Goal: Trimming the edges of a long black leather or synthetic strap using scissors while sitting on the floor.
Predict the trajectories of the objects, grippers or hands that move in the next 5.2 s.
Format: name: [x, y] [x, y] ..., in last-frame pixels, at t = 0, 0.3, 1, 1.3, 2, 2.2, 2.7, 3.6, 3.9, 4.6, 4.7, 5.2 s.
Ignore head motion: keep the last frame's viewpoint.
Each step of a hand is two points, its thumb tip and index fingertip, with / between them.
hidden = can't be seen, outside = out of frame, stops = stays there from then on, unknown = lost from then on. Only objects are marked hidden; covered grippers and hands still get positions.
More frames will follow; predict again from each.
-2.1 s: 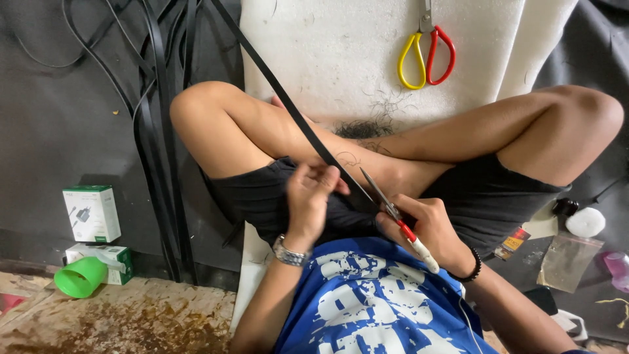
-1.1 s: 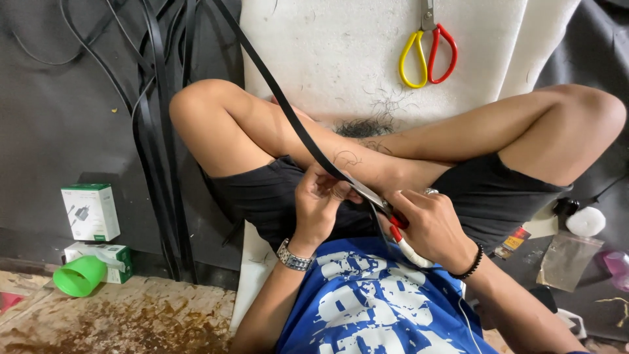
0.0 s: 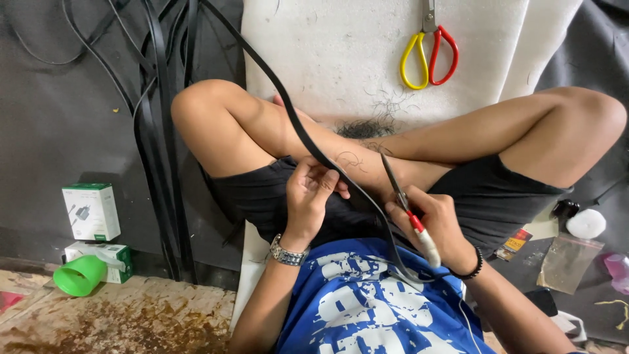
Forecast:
long black strap: [324, 160] [319, 158] [324, 163] [327, 166] [326, 166] [325, 166] [328, 169] [335, 170] [331, 169] [345, 170] [349, 176] [356, 183]
scissors with red and white handles: [408, 209] [387, 211] [392, 213] [404, 210] [394, 204] [383, 208] [387, 209] [393, 209] [412, 239] [436, 235] [440, 229] [425, 233]
left hand: [335, 171]/[335, 164] [340, 174]/[337, 170] [346, 181]/[345, 178] [348, 181]/[347, 176] [329, 169]/[330, 164] [334, 171]/[334, 167] [338, 174]/[335, 168] [333, 170]/[322, 148] [300, 142]/[274, 118] [346, 179]/[333, 147] [355, 186]/[344, 156] [365, 200]/[354, 166]
right hand: [385, 212]/[401, 216] [383, 213]/[397, 210] [389, 216]/[398, 213] [385, 209]/[401, 213] [379, 204]/[389, 193] [374, 210]/[386, 203] [382, 209]/[395, 208] [375, 210]/[393, 213] [389, 247]/[401, 248] [415, 245]/[422, 236] [417, 236]/[427, 228] [402, 243]/[406, 233]

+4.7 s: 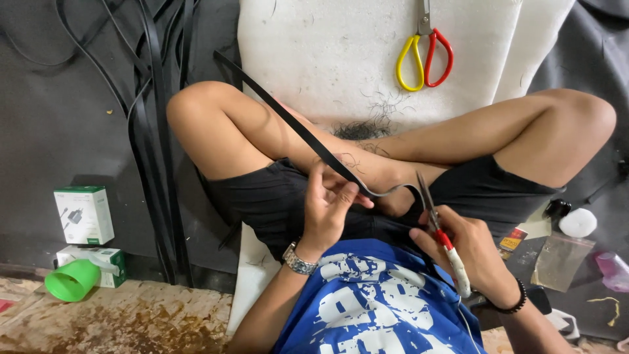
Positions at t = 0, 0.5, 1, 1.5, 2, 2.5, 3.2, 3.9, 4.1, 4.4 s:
long black strap: [348, 177] [355, 183] [355, 180] [333, 166] [340, 170] [340, 174] [353, 181] [342, 168] stops
scissors with red and white handles: [438, 229] [424, 233] [406, 226] [387, 209] [387, 209] [388, 210] [397, 214] [387, 208] stops
left hand: [355, 187]/[343, 157] [365, 200]/[352, 167] [346, 177]/[338, 155] [337, 171]/[324, 150] [338, 172]/[324, 153] [345, 180]/[332, 158] [355, 187]/[343, 163] [340, 168]/[325, 145] stops
right hand: [416, 236]/[425, 228] [401, 242]/[406, 233] [390, 232]/[394, 222] [377, 215]/[388, 197] [380, 210]/[389, 207] [389, 210]/[391, 208] [378, 215]/[393, 220] [375, 207]/[384, 193] [375, 206]/[387, 200] [383, 207]/[389, 202]

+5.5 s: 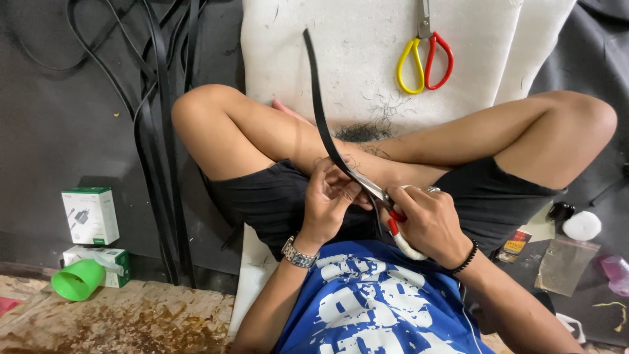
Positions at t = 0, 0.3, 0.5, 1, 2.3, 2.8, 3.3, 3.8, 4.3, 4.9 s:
long black strap: [350, 174] [351, 177] [348, 179] [348, 176] [355, 177] [352, 181] [355, 183] [365, 188] [372, 199] [375, 206]
left hand: [356, 184]/[346, 156] [349, 180]/[342, 154] [330, 162]/[324, 139] [337, 169]/[324, 154] [363, 186]/[354, 176] [335, 167]/[334, 154] [341, 171]/[337, 162] [350, 174]/[346, 168] [361, 182]/[356, 177] [368, 189]/[363, 183]

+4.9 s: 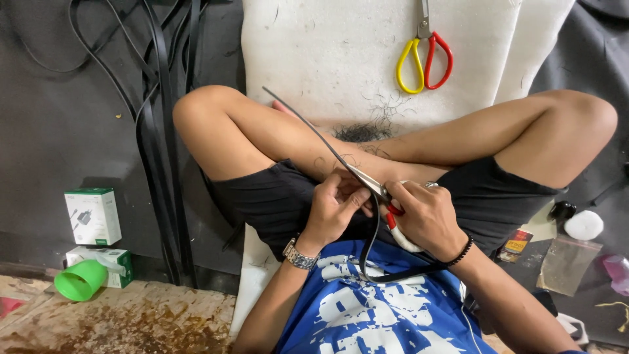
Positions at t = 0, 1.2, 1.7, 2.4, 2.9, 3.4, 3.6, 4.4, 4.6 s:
long black strap: [375, 206] [376, 214] [375, 217] [374, 228] [368, 232] [362, 244] [353, 244] [341, 249] [337, 252]
left hand: [368, 189]/[364, 183] [325, 151]/[327, 150] [339, 161]/[341, 158] [351, 172]/[353, 170] [355, 176]/[359, 175] [334, 159]/[338, 155] [331, 157]/[335, 158] [337, 157]/[339, 155] [338, 157]/[339, 155]
right hand: [391, 200]/[391, 198] [379, 205]/[393, 205] [384, 200]/[387, 195] [385, 198]/[388, 188] [378, 197]/[384, 193] [367, 205]/[376, 205] [379, 192]/[385, 191] [375, 199]/[378, 188] [380, 198]/[379, 190]

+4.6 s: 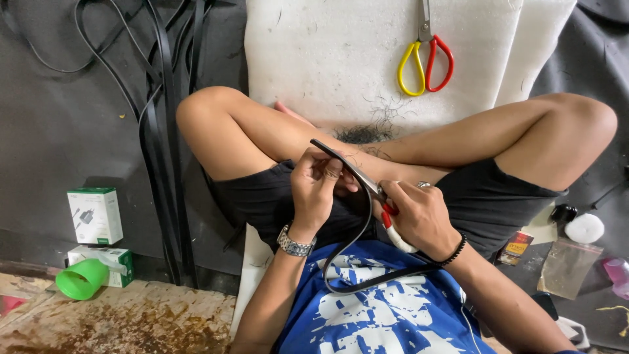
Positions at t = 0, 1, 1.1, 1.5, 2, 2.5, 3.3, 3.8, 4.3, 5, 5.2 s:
long black strap: [338, 252] [329, 258] [328, 260] [317, 267] [313, 269] [310, 271] [303, 274] [302, 277] [301, 287] stops
left hand: [339, 158]/[341, 156] [357, 174]/[357, 175] [357, 175]/[357, 177] [362, 182]/[362, 184] [347, 166]/[348, 161] [345, 166]/[346, 164] [341, 167]/[342, 165] [344, 167]/[345, 165] [345, 172]/[350, 169] stops

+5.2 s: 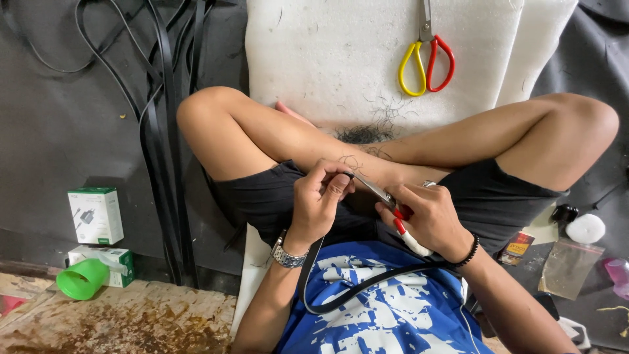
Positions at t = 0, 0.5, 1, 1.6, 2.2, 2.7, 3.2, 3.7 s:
scissors with red and white handles: [395, 207] [395, 209] [395, 207] [399, 207] [402, 207] [403, 206] [413, 195] [392, 180]
left hand: [346, 172]/[352, 173] [349, 172]/[354, 172] [347, 171]/[354, 171] [350, 174]/[356, 173] [351, 177]/[357, 177] [353, 182]/[358, 181] [350, 180]/[355, 180] [350, 194]/[346, 183]
right hand: [383, 205]/[386, 195] [381, 206]/[386, 198] [384, 205]/[387, 197] [391, 203]/[393, 198] [392, 204]/[396, 199] [393, 207]/[400, 202] [402, 196]/[408, 182] [392, 189]/[404, 170]

